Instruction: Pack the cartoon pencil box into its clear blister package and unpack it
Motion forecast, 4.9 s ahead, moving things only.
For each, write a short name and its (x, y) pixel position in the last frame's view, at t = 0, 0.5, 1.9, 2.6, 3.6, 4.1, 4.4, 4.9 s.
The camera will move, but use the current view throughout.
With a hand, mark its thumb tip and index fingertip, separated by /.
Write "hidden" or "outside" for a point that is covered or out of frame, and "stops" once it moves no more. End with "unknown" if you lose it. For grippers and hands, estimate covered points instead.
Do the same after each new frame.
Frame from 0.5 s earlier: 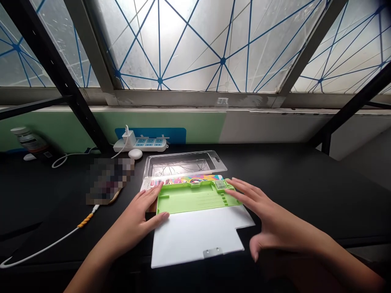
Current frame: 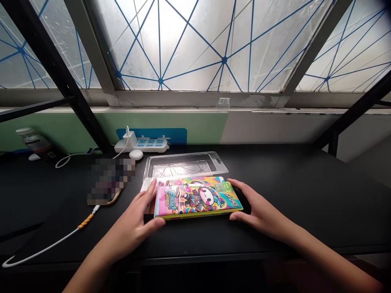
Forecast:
cartoon pencil box with green body: (197, 200) (190, 153) (182, 162) (180, 173) (185, 175) (189, 177) stops
clear plastic blister tray: (185, 165) (185, 165) (185, 165) (180, 173) (187, 175) (190, 176) (191, 175) (185, 176)
colorful printed backing card: (183, 181) (183, 181) (198, 195) (230, 172) (248, 170) (236, 177) stops
left hand: (161, 215)/(158, 182) (171, 162)/(161, 139) (183, 167)/(180, 156) (183, 172)/(178, 168) (184, 176)/(182, 165) (193, 179)/(192, 167) (186, 163)/(187, 161) (151, 144)/(165, 147)
right hand: (231, 211)/(227, 181) (213, 165)/(215, 147) (202, 193)/(206, 186) (227, 157)/(228, 160) (231, 162)/(235, 164) (219, 165)/(222, 170) (222, 164)/(224, 169) (229, 179)/(222, 165)

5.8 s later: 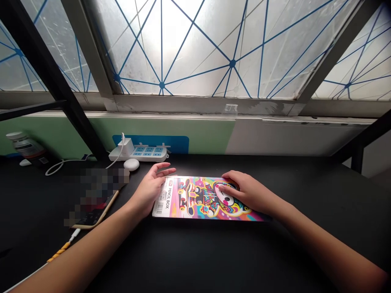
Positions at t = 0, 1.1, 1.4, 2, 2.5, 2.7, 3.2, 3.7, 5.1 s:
cartoon pencil box with green body: hidden (195, 194) (196, 199) (200, 191) (203, 190) (201, 191) hidden hidden (185, 181)
clear plastic blister tray: hidden (195, 186) (197, 198) (200, 191) (203, 193) (202, 193) hidden hidden (186, 183)
colorful printed backing card: (208, 199) (196, 208) (197, 220) (202, 171) (208, 179) (206, 184) (202, 192) (210, 192) (273, 186)
left hand: (168, 180)/(169, 166) (179, 187)/(179, 185) (183, 218)/(188, 186) (185, 203)/(194, 175) (188, 200)/(188, 176) (187, 196)/(188, 182) (191, 209)/(190, 181) (196, 213)/(186, 176) (176, 189)/(171, 169)
right hand: (220, 186)/(223, 185) (227, 203)/(226, 205) (227, 217)/(207, 201) (221, 206)/(216, 175) (219, 197)/(227, 170) (218, 198)/(219, 181) (210, 212)/(202, 191) (229, 216)/(217, 198) (251, 183)/(226, 175)

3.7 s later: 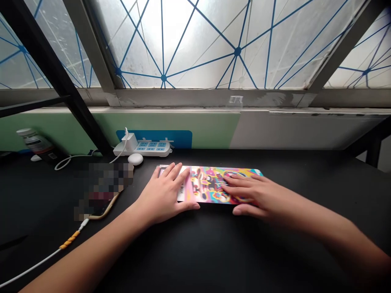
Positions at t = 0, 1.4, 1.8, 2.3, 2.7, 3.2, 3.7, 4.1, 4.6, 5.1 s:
cartoon pencil box with green body: hidden (188, 176) (193, 173) (195, 175) (195, 175) (195, 175) (192, 175) (192, 176) (194, 168) (192, 227)
colorful printed backing card: (214, 185) (279, 178) (238, 261) (181, 220) (198, 208) (191, 204) stops
left hand: (199, 206)/(189, 170) (179, 183)/(174, 163) (180, 177)/(176, 163) (180, 178)/(178, 164) (181, 179)/(179, 164) (181, 179)/(180, 165) (181, 178)/(179, 163) (180, 177)/(178, 159) (173, 176)/(166, 165) (154, 236)/(163, 218)
right hand: (234, 209)/(221, 191) (256, 177)/(230, 169) (206, 256)/(185, 234) (154, 237)/(153, 207) (160, 234)/(159, 213) (186, 192)/(186, 196) (203, 180)/(206, 167) (205, 181)/(212, 168) (215, 175)/(213, 160) (248, 250)/(226, 237)

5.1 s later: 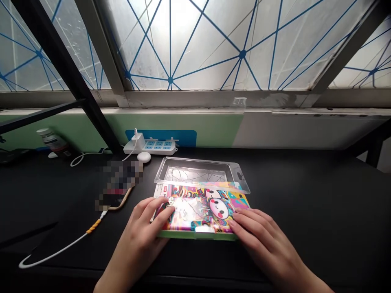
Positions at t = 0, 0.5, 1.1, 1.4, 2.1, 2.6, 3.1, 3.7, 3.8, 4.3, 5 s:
cartoon pencil box with green body: (199, 217) (204, 208) (205, 211) (210, 224) (211, 219) (216, 214) (213, 215) (203, 211) (203, 211) (201, 208) (210, 218)
left hand: (166, 223)/(175, 209) (172, 226)/(165, 190) (171, 229)/(161, 188) (171, 234)/(160, 189) (172, 222)/(167, 199) (174, 220)/(173, 216) (168, 215)/(169, 193) (173, 227)/(164, 189) (173, 227)/(163, 188) (174, 224)/(175, 198) (166, 215)/(167, 193)
right hand: (248, 236)/(229, 225) (238, 224)/(234, 197) (238, 232)/(235, 203) (253, 204)/(242, 204) (271, 247)/(246, 204) (248, 216)/(248, 210) (244, 215)/(244, 197) (206, 196)/(204, 198) (207, 195)/(205, 199) (211, 191)/(205, 193) (261, 274)/(250, 201)

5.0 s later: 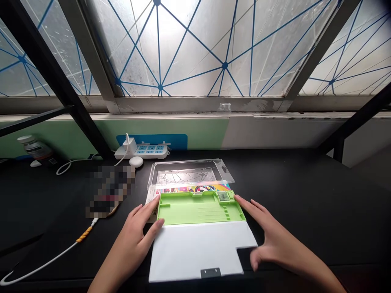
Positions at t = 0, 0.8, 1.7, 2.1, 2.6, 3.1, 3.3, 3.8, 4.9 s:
cartoon pencil box with green body: (200, 216) (202, 213) (187, 171) (185, 170) (185, 170) (185, 170) (185, 170) (185, 176) (193, 181)
clear plastic blister tray: (189, 173) (189, 173) (189, 173) (189, 173) (189, 173) (189, 173) (189, 173) (188, 177) (201, 177)
colorful printed backing card: (191, 189) (191, 189) (191, 189) (198, 205) (202, 213) (203, 226) (215, 216) (245, 181) (248, 185)
left hand: (159, 217)/(160, 195) (159, 223)/(159, 196) (163, 182)/(160, 168) (190, 180)/(190, 167) (182, 174)/(182, 164) (181, 174)/(182, 163) (181, 174)/(183, 167) (183, 177)/(184, 167) (186, 169)/(189, 163)
right hand: (247, 265)/(237, 198) (243, 224)/(238, 200) (217, 178)/(211, 170) (185, 225)/(180, 207) (189, 217)/(188, 205) (190, 203)/(199, 199) (205, 183)/(213, 183) (229, 162)/(236, 171) (220, 169)/(224, 174)

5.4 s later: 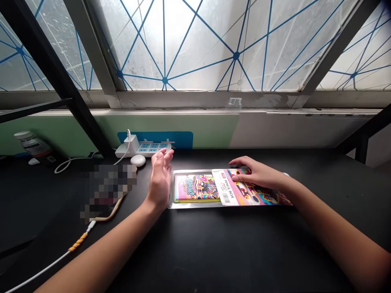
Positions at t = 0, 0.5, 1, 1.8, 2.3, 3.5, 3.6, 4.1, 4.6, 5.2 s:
cartoon pencil box with green body: (197, 187) hidden hidden (201, 177) (205, 188) (207, 184) (205, 185) hidden hidden hidden
clear plastic blister tray: (195, 190) hidden hidden (201, 174) (205, 187) (207, 186) (205, 186) hidden hidden hidden
colorful printed backing card: (254, 188) (213, 187) (214, 187) (201, 186) (206, 206) (211, 177) (210, 175) (207, 182) (209, 182) (224, 184)
left hand: (160, 155)/(169, 150) (156, 150)/(166, 149) (173, 169)/(172, 156) (154, 151)/(164, 172) (199, 195)/(197, 175) (197, 192)/(188, 175) (197, 192)/(188, 181) (192, 195)/(194, 180) (200, 195)/(194, 170) (198, 192)/(189, 168)
right hand: (232, 177)/(229, 165) (185, 175)/(186, 165) (231, 171)/(230, 174) (233, 184)/(236, 186) (225, 201)/(226, 200) (226, 194)/(221, 194) (224, 193)/(216, 186) (221, 199)/(212, 193) (221, 216)/(206, 189) (234, 202)/(227, 190)

